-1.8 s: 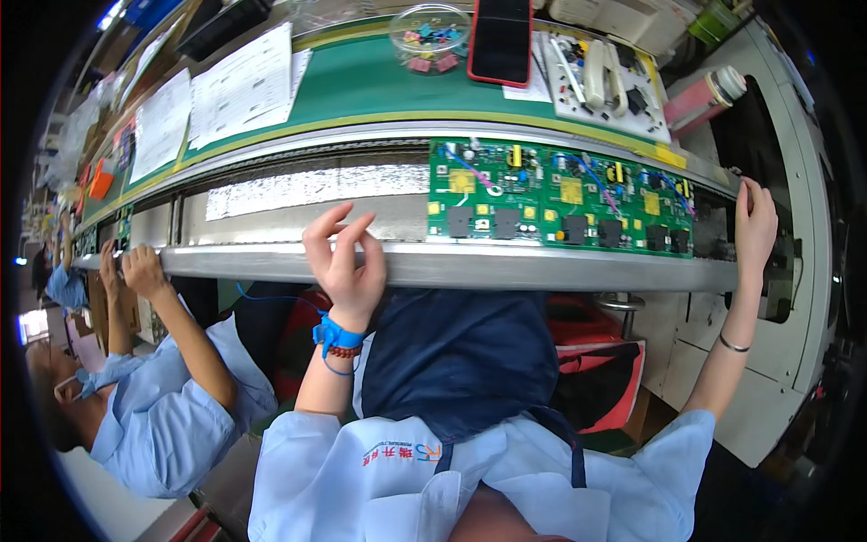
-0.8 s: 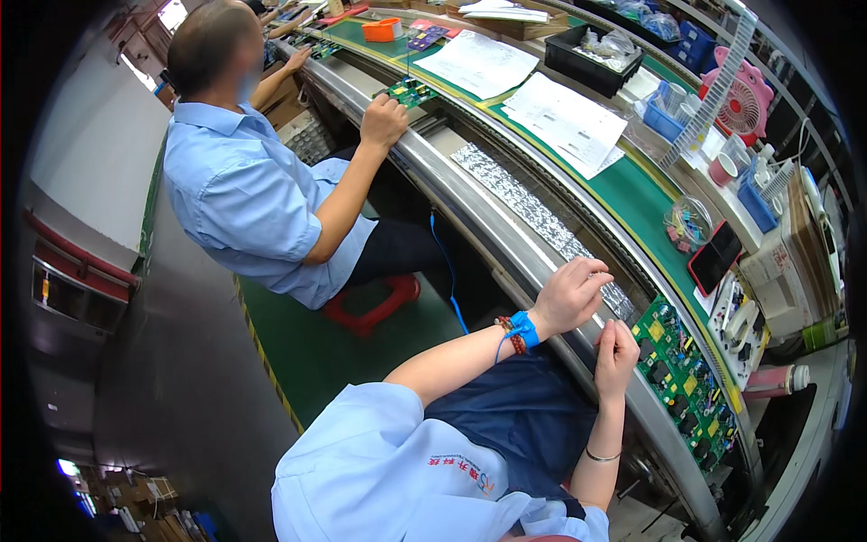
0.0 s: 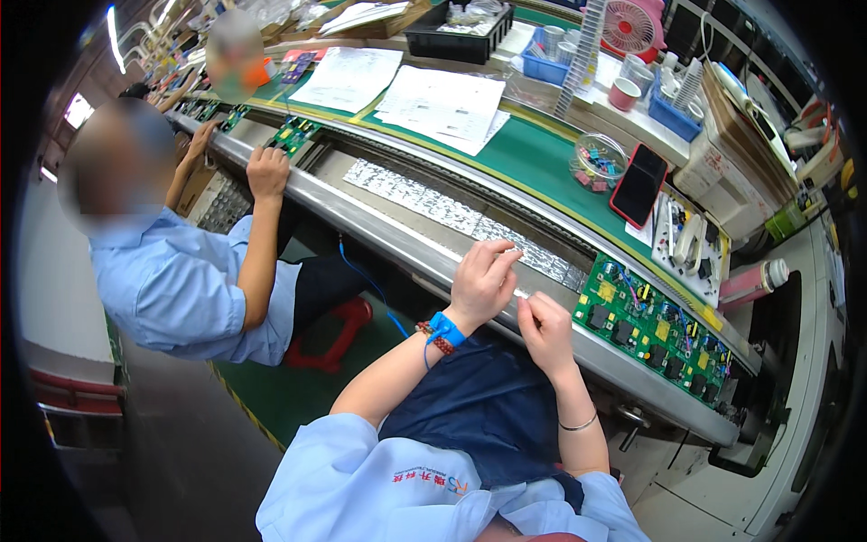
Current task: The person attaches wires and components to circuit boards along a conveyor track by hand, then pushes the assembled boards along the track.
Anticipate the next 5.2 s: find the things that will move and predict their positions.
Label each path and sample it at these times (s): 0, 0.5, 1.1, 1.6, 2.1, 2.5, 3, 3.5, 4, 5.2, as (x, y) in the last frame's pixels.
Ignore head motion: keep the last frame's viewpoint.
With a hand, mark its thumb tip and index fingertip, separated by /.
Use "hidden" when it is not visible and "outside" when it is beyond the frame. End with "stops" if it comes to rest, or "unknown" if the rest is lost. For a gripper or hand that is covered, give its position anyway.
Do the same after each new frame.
green circuit board with blue wire: (293, 135) (293, 135) (293, 135) (373, 161) (468, 215) (517, 240) (522, 246) (527, 243) (534, 252) (553, 266)
left hand: (507, 267)/(519, 251) (505, 264)/(516, 248) (442, 224)/(439, 194) (375, 189)/(361, 173) (473, 261)/(475, 236) (503, 306)/(516, 275) (494, 304)/(508, 281) (483, 276)/(497, 255) (477, 277)/(493, 258) (500, 296)/(512, 281)
right hand: (517, 302)/(528, 316) (514, 306)/(523, 320) (522, 300)/(537, 320) (519, 296)/(532, 315) (551, 305)/(555, 321) (597, 273)/(597, 269) (582, 262)/(578, 241) (571, 231)/(561, 213) (555, 230)/(546, 214) (608, 276)/(598, 257)

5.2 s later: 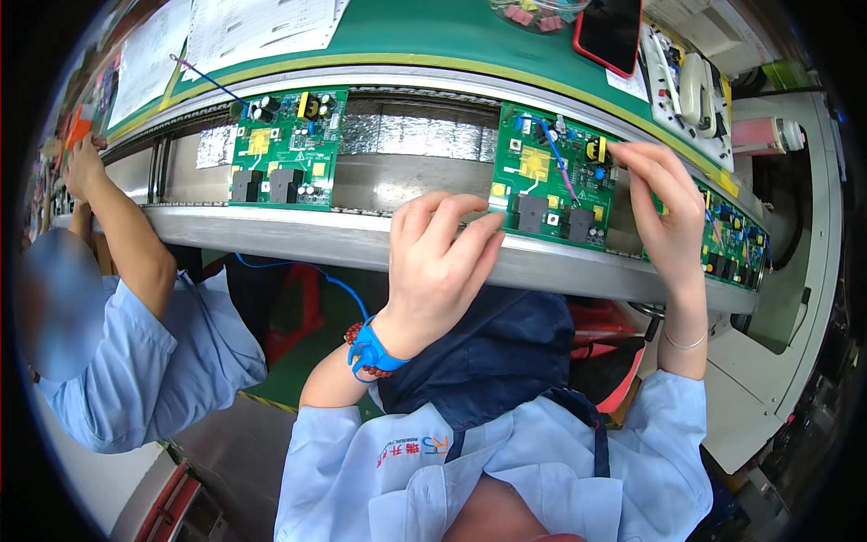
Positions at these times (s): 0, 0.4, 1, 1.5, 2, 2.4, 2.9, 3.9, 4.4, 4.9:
green circuit board with blue wire: (286, 149) (286, 149) (286, 149) (279, 149) (285, 147) (315, 146) (349, 155) (372, 155) (372, 155) (386, 152)
left hand: (487, 240)/(498, 218) (490, 230)/(504, 212) (503, 269)/(529, 247) (312, 229)/(302, 193) (297, 221)/(285, 192) (339, 227)/(328, 197) (319, 216)/(306, 182) (309, 203)/(302, 178) (305, 203)/(302, 179) (347, 220)/(342, 201)
right hand: (631, 171)/(614, 148) (625, 243)/(615, 224) (584, 266)/(576, 248) (674, 179)/(669, 154) (644, 133)/(649, 127) (682, 132)/(685, 121) (413, 98)/(399, 81) (335, 65)/(319, 45) (405, 93)/(340, 81) (507, 270)/(481, 263)

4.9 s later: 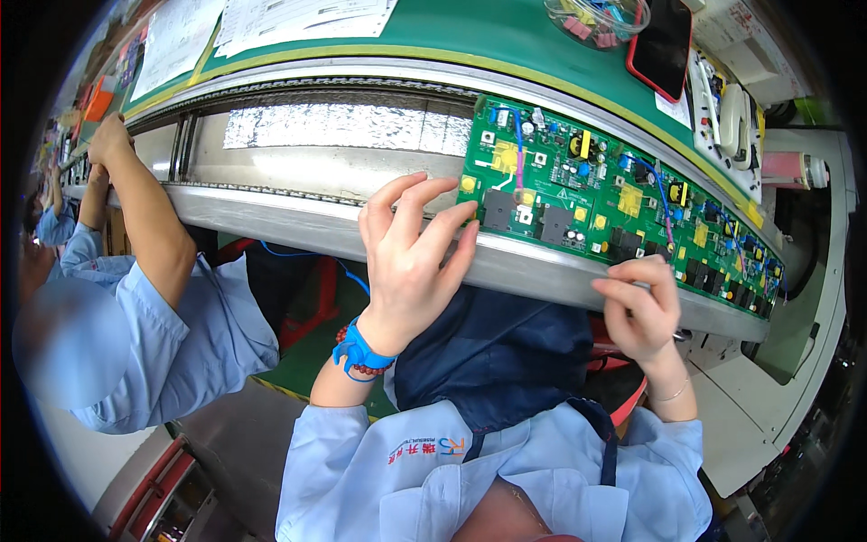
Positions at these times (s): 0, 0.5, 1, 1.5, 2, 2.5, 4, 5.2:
green circuit board with blue wire: (745, 267) (745, 267) (745, 267) (745, 267) (745, 267) (745, 267) (761, 276) (791, 310)
green circuit board with blue wire: (771, 282) (771, 282) (771, 282) (771, 282) (771, 282) (771, 282) (781, 298) hidden
green circuit board with blue wire: (532, 173) (543, 176) (556, 176) (564, 180) (574, 180) (649, 215) stops
left hand: (464, 230)/(469, 212) (446, 229)/(457, 206) (530, 272)/(550, 247) (565, 220)/(586, 188) (563, 209)/(585, 174) (540, 242)/(563, 211) (490, 219)/(511, 196) (494, 221)/(522, 203)
right hand: (609, 287)/(598, 283) (588, 292)/(586, 286) (578, 299)/(582, 290) (577, 298)/(584, 291) (577, 297)/(585, 293) (660, 317)/(668, 312) (734, 279)/(733, 275) (787, 286)/(788, 286)

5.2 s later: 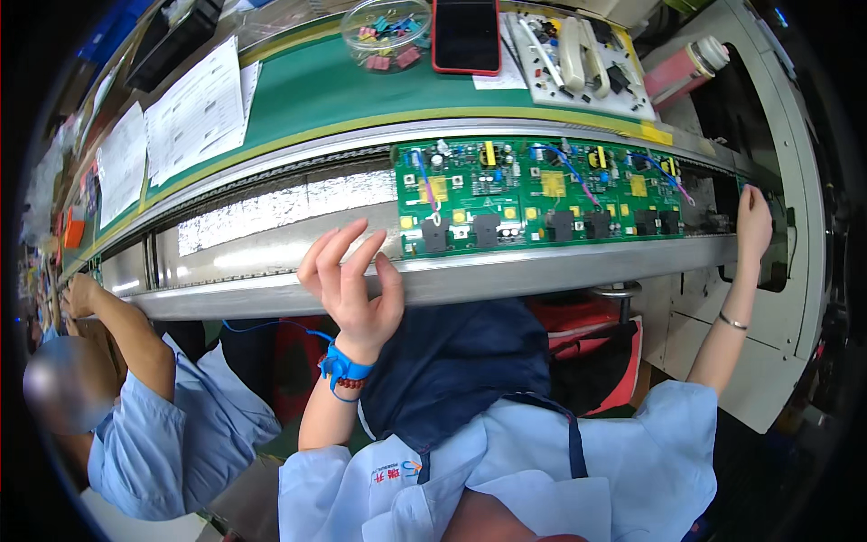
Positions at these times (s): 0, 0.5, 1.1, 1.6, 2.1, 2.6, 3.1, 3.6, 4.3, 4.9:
green circuit board with blue wire: (458, 195) (458, 195) (486, 193) (407, 203) (411, 199) (466, 183) (475, 185) stops
green circuit board with blue wire: hidden hidden hidden hidden hidden (104, 281) (104, 281) (246, 217) (323, 211) (333, 211)
left hand: (372, 257)/(379, 233) (372, 260)/(377, 237) (380, 263)/(388, 240) (374, 270)/(383, 252) (375, 270)/(382, 250) (417, 249)/(422, 229) (362, 253)/(357, 226) (253, 251)/(232, 243) (323, 254)/(309, 233) (297, 276)/(286, 259)
right hand: (744, 186)/(747, 185) (594, 234)/(583, 210) (540, 255)/(534, 223) (460, 260)/(446, 226) (502, 214)/(497, 207) (528, 198)/(535, 208) (527, 190)/(534, 200) (540, 184)/(539, 192) (535, 187)/(534, 193) (532, 186)/(529, 189)

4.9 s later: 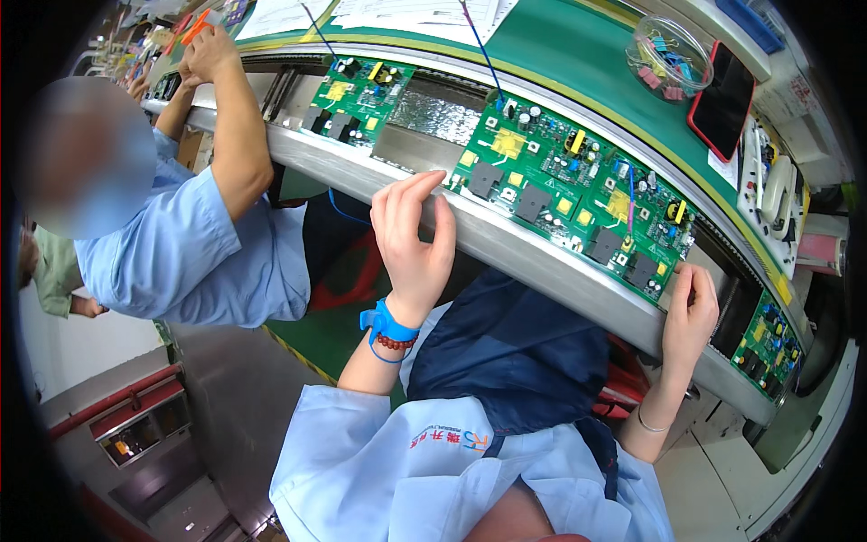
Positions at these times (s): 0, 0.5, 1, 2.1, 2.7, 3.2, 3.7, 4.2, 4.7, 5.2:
green circuit board with blue wire: (639, 233) (639, 233) (639, 233) (639, 233) (639, 233) (639, 233) (639, 233) (639, 233) (697, 290) (706, 291)
green circuit board with blue wire: (531, 165) (536, 169) (550, 181) (571, 200) (591, 222) (591, 222) (591, 222) (610, 225) (629, 231) (629, 231)
green circuit board with blue wire: (356, 102) (356, 102) (356, 102) (356, 102) (356, 102) (356, 102) (356, 102) (356, 102) (422, 130) (421, 131)
left hand: (441, 199)/(443, 176) (465, 195)/(469, 182) (492, 225)/(506, 201) (502, 235)/(525, 215) (491, 235)/(512, 215) (486, 231)/(509, 221) (487, 219)/(510, 211) (519, 249)/(549, 232) (417, 195)/(428, 165) (402, 185)/(402, 153)
right hand: (686, 268)/(680, 269) (688, 273)/(682, 275) (742, 257)/(740, 240) (596, 132)/(578, 116) (544, 89)/(542, 57) (595, 128)/(569, 119) (732, 200)/(707, 167) (741, 349)/(742, 329) (714, 359)/(716, 340) (690, 357)/(694, 337)

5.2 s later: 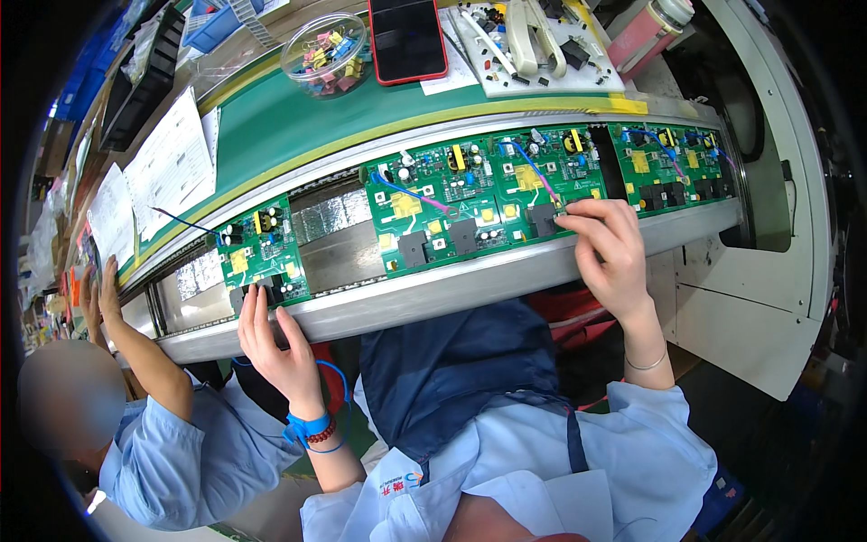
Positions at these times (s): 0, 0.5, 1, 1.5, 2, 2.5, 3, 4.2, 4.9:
green circuit board with blue wire: (549, 180) (572, 185) stops
green circuit board with blue wire: (263, 255) (261, 255) (263, 253) (278, 256) (292, 250) (303, 244) (319, 240) (344, 235) (378, 215)
left hand: (279, 309)/(260, 288) (279, 302)/(270, 279) (285, 299)/(276, 277) (313, 316)/(293, 291) (350, 311)/(333, 285) (326, 316)/(309, 292) (334, 315)/(309, 291) (328, 302)/(311, 276) (312, 238)/(304, 190)
right hand: (580, 237)/(566, 222) (617, 144)/(608, 121) (615, 97)/(614, 92) (428, 125)/(411, 114) (361, 181)/(336, 174) (313, 171)/(294, 169) (310, 179)/(291, 184) (368, 178)/(315, 175) (695, 184)/(689, 162)

